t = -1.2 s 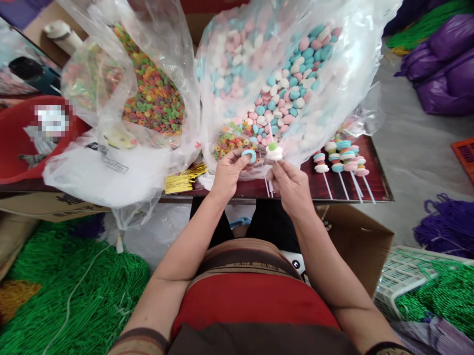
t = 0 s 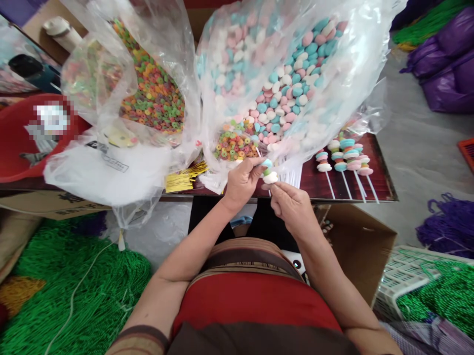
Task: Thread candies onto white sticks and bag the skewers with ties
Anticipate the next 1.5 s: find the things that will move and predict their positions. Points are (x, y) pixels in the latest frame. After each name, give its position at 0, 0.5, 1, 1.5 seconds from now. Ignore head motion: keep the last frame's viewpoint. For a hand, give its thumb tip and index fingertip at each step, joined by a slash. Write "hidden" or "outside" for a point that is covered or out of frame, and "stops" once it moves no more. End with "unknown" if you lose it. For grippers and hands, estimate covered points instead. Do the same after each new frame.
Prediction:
white stick with white marshmallow: (270, 178) (289, 171) (288, 168) (259, 139)
green ring candy: (268, 172) (288, 163) (286, 161) (256, 134)
blue marshmallow: (267, 164) (290, 154) (286, 153) (254, 128)
left hand: (265, 166)/(267, 161) (249, 142)/(249, 145) (243, 147)/(247, 147) (239, 142)/(237, 145)
right hand: (266, 185)/(259, 192) (284, 172)/(277, 180) (282, 170)/(278, 181) (255, 147)/(255, 153)

